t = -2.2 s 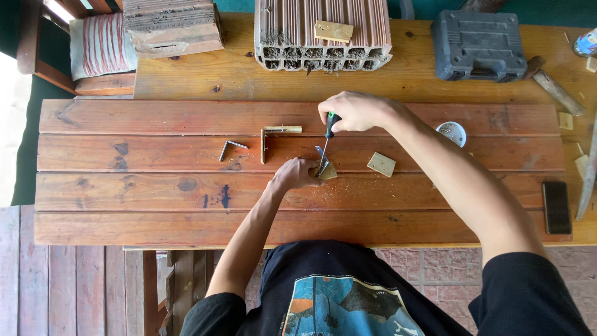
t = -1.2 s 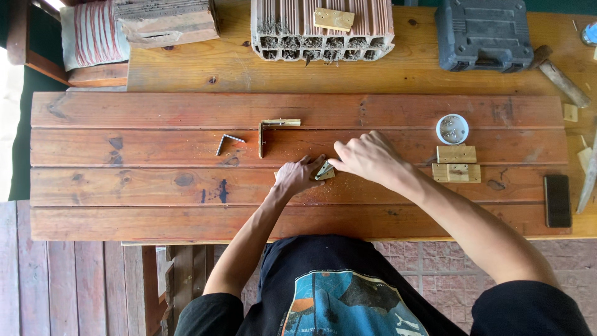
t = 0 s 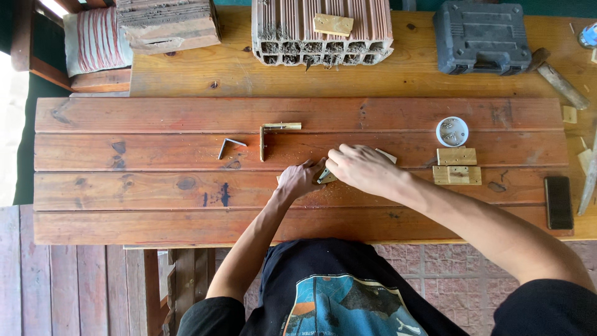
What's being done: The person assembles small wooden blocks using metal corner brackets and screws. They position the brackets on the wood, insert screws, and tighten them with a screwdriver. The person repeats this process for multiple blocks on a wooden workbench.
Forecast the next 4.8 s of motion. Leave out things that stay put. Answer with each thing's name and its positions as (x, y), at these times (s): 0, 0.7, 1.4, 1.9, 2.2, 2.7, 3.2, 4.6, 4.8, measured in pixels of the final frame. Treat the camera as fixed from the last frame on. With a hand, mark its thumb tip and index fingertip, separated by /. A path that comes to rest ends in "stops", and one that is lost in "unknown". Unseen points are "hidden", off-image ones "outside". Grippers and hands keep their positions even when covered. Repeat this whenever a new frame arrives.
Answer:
left hand: (323, 187)/(325, 160) (323, 186)/(325, 159) (323, 187)/(326, 160) (324, 186)/(323, 166) (324, 186)/(325, 160) (322, 186)/(325, 160) (322, 186)/(320, 171) (323, 187)/(320, 168) (323, 187)/(325, 159)
right hand: (339, 171)/(336, 167) (335, 173)/(338, 174) (336, 162)/(338, 162) (338, 168)/(336, 164) (344, 169)/(347, 168) (339, 168)/(343, 170) (333, 167)/(334, 164) (335, 165)/(339, 166) (341, 167)/(355, 169)

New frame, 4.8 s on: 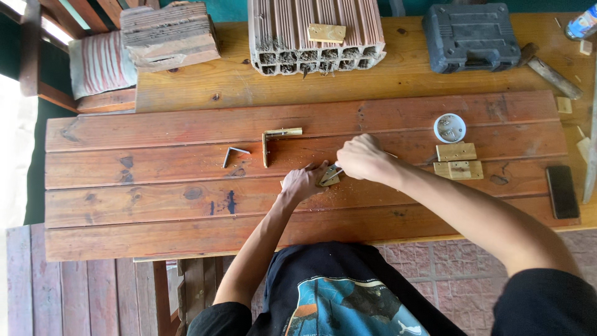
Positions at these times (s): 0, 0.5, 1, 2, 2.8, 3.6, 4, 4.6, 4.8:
screwdriver with black and green handle: (338, 172) (349, 155) (341, 168) (362, 161) (362, 175) (351, 165) stops
long wooden block with metal corner bracket: (325, 177) (322, 175) (321, 176) (321, 178) (313, 179) stops
left hand: (327, 189)/(328, 161) (328, 187)/(330, 171) (329, 189)/(332, 175) (326, 191)/(327, 170) (330, 187)/(329, 181) (362, 166)/(363, 160) (412, 158)/(412, 155) (413, 153)/(414, 150) (410, 153)/(412, 148)
right hand: (344, 167)/(357, 168) (350, 161)/(355, 158) (345, 173)/(347, 180) (361, 169)/(365, 168) (362, 185)/(370, 176) (385, 174)/(390, 169) (437, 144)/(439, 141) (433, 131)/(436, 129) (431, 132)/(434, 131)

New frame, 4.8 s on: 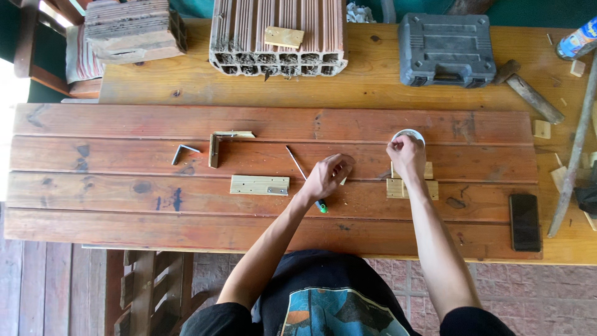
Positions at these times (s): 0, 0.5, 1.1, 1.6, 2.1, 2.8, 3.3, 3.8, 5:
screwdriver with black and green handle: (306, 178) (306, 178) (306, 178) (306, 178) (306, 178) (306, 178) (306, 178) (313, 186) (326, 170)
long wooden block with metal corner bracket: (259, 185) (259, 185) (267, 186) (266, 186) (270, 189) (271, 189) (271, 188) (261, 189) (263, 189)
left hand: (350, 169)/(353, 163) (308, 211)/(310, 210) (273, 199)/(269, 173) (275, 198)/(271, 178) (275, 202)/(272, 178) (277, 200)/(273, 178) (278, 197)/(274, 176) (278, 195)/(279, 182) (280, 182)/(277, 182)
right hand: (389, 147)/(392, 147) (312, 206)/(311, 206) (283, 194)/(286, 193) (284, 190)/(285, 188) (286, 191)/(284, 186) (287, 193)/(283, 187) (297, 182)/(298, 178) (315, 197)/(322, 192) (333, 179)/(336, 171)

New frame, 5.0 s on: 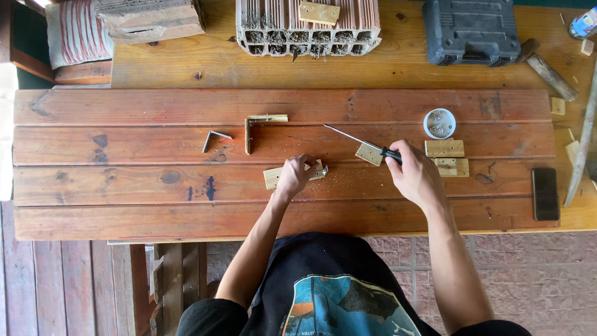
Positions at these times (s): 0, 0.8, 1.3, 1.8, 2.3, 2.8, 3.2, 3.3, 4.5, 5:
screwdriver with black and green handle: (381, 150) (375, 152) (369, 153) (353, 148) (362, 148) (366, 148) (368, 150) (369, 150) (364, 154) (347, 154)
left hand: (317, 166)/(313, 166) (318, 172)/(313, 166) (318, 174)/(315, 170) (318, 173)/(315, 170) (305, 162)/(297, 158) (293, 163)/(293, 162) (295, 165)/(292, 163) (300, 163)/(296, 161) (317, 178)/(317, 174) (318, 177)/(315, 174)
right hand: (390, 159)/(392, 151) (388, 161)/(386, 151) (387, 158)/(381, 149) (375, 148)/(370, 144) (380, 148)/(377, 144) (380, 151)/(376, 147) (380, 152)/(378, 148) (381, 152)/(380, 149) (387, 154)/(378, 150) (370, 153)/(358, 149)

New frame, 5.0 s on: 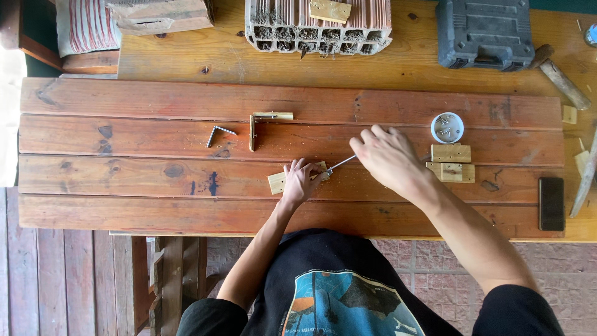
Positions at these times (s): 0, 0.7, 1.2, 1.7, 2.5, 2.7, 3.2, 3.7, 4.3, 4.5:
screwdriver with black and green handle: (354, 157) (334, 161) (333, 157) (337, 163) (347, 173) (347, 172) (349, 169) (357, 169) (356, 166) (352, 171)
long wooden block with metal corner bracket: (298, 177) (298, 176) (299, 176) (299, 175) (309, 175) stops
right hand: (376, 156)/(364, 151) (349, 153)/(341, 152) (340, 154)/(336, 149) (344, 162)/(340, 155) (360, 177)/(349, 168) (359, 175)/(350, 165) (354, 171)/(352, 158) (366, 173)/(363, 157) (360, 167)/(364, 155) (363, 174)/(356, 157)

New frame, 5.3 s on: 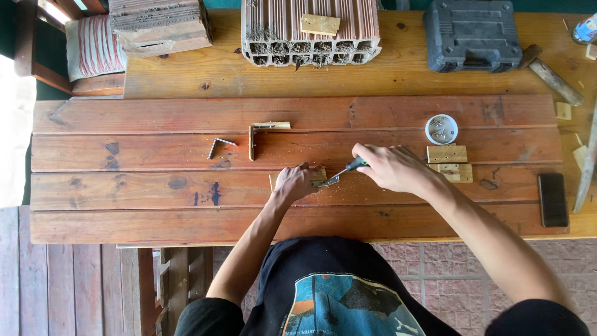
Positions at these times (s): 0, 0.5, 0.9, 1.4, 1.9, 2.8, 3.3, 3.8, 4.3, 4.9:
screwdriver with black and green handle: (350, 167) (348, 173) (348, 171) (355, 165) (346, 168) (349, 173) (352, 168) (355, 175) (345, 178) (342, 176)
right hand: (362, 167)/(356, 151) (358, 178)/(353, 165) (348, 176)/(355, 159) (350, 166)/(370, 163) (354, 166)/(359, 167) (356, 171)/(363, 160) (357, 171)/(360, 168) (358, 180)/(359, 164) (347, 179)/(359, 177) (348, 173)/(349, 170)

